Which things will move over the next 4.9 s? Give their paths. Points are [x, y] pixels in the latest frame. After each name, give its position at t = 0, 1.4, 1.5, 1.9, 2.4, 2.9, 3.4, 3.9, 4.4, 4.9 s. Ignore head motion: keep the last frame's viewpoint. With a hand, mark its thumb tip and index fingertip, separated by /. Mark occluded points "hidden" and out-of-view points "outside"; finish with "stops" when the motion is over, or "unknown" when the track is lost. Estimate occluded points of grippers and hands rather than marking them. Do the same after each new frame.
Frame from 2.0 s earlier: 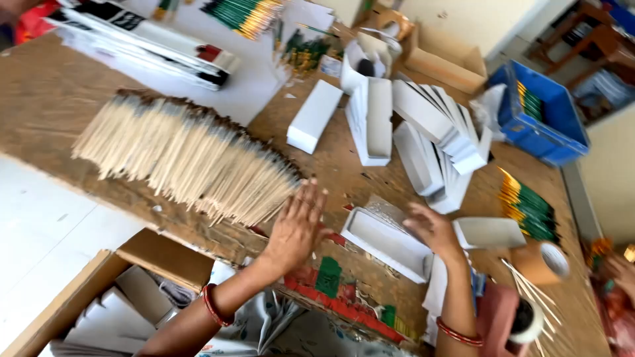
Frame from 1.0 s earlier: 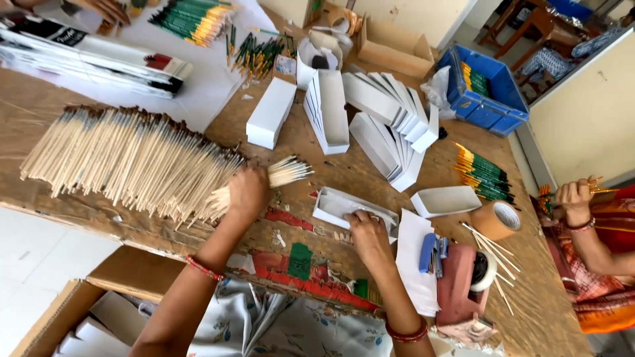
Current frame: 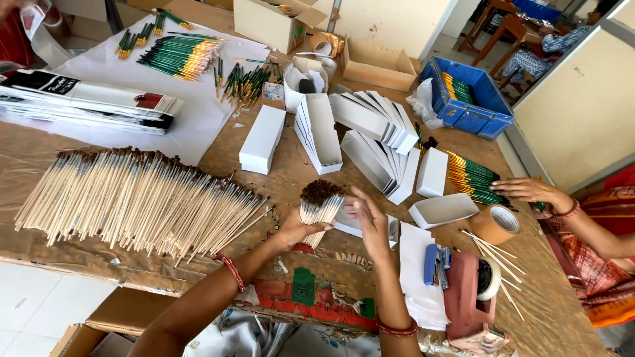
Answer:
left hand: [328, 229]/[332, 217] [319, 219]/[319, 211] [319, 219]/[319, 211] [319, 221]/[319, 212] [320, 222]/[321, 213] stops
right hand: [358, 202]/[352, 192] [330, 211]/[330, 203] [335, 209]/[332, 202] [334, 209]/[331, 202] [328, 212]/[328, 206] [331, 213]/[332, 206] stops

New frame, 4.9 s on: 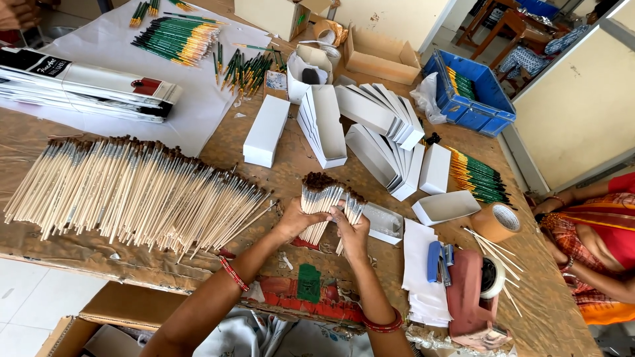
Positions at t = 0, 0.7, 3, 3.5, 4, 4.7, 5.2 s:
small bunch of wooden paintbrushes: [350, 216] [353, 219] [379, 217] stops
small bunch of wooden paintbrushes: hidden hidden hidden hidden hidden [356, 217] [355, 283]
left hand: [329, 217]/[329, 208] [325, 213]/[327, 203] [338, 229]/[335, 216] [332, 222]/[331, 210] [338, 218]/[338, 211] [335, 217]/[333, 212] [337, 213]/[335, 206]

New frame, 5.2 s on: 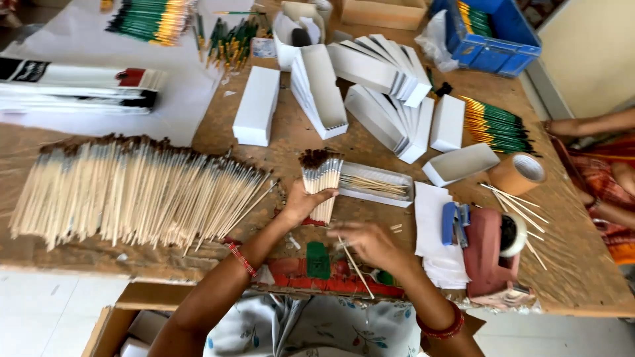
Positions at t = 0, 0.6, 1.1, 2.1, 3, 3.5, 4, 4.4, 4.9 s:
small bunch of wooden paintbrushes: [354, 264] [363, 194] [354, 197] [356, 195] [357, 197] [425, 184] [410, 176] [359, 195] [361, 195]
right hand: [342, 234]/[333, 232] [349, 192]/[341, 191] [342, 185]/[343, 170] [341, 187]/[341, 174] [340, 188]/[345, 176] [407, 182]/[410, 170] [390, 165]/[390, 157] [354, 183]/[351, 178] [355, 185]/[355, 178]

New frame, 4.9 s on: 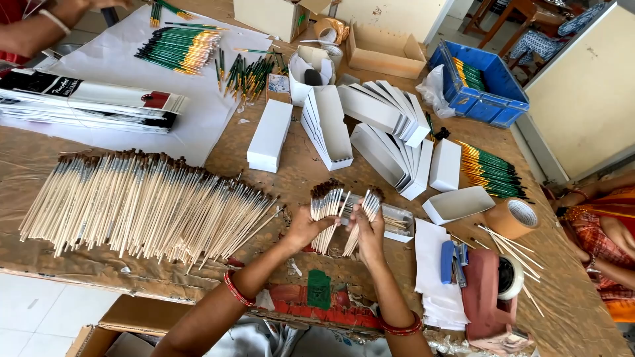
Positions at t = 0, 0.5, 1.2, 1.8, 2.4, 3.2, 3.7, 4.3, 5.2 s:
bunch of wooden paintbrushes: [324, 214] [324, 214] [324, 215] [325, 214] [328, 214] [310, 206] [232, 206] [234, 208] [333, 214]
small bunch of wooden paintbrushes: [363, 218] [364, 219] [359, 221] [360, 223] [362, 225] [342, 240] [356, 203] [345, 208] hidden
left hand: [335, 220]/[337, 216] [337, 221]/[337, 214] [336, 219]/[337, 212] [337, 221]/[335, 212] [336, 219]/[337, 214] [319, 202]/[326, 206] [237, 205]/[227, 195] [241, 202]/[234, 201] [340, 229]/[341, 216]
right hand: [358, 208]/[358, 201] [353, 210]/[357, 203] [346, 213]/[349, 203] [357, 211]/[361, 199] [351, 213]/[354, 203] [328, 236]/[331, 229] [376, 211]/[370, 201] [358, 192]/[354, 186] [349, 218]/[349, 204]

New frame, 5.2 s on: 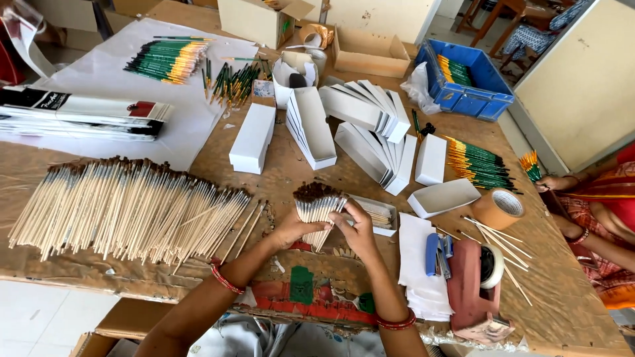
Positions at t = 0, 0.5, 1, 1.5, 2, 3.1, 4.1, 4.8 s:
right hand: [332, 216]/[331, 202] [349, 205]/[344, 197] [344, 207]/[340, 201] [333, 215]/[334, 206] [339, 211]/[340, 202] [331, 216]/[333, 211] [330, 218]/[331, 208] [335, 215]/[338, 204]

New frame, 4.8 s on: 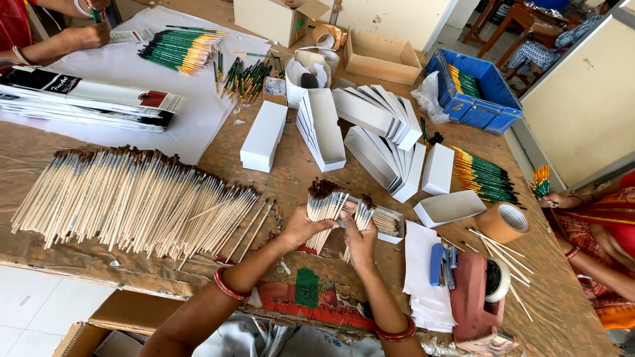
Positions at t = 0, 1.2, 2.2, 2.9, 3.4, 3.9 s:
left hand: [334, 225]/[334, 217] [333, 222]/[334, 217] [332, 223]/[335, 216] [334, 225]/[335, 218] [335, 226]/[335, 219] [323, 210]/[325, 204]
right hand: [344, 215]/[346, 204] [339, 219]/[341, 210] [340, 219]/[343, 208] [341, 218]/[342, 211] [343, 219]/[345, 211] [341, 235]/[339, 234]

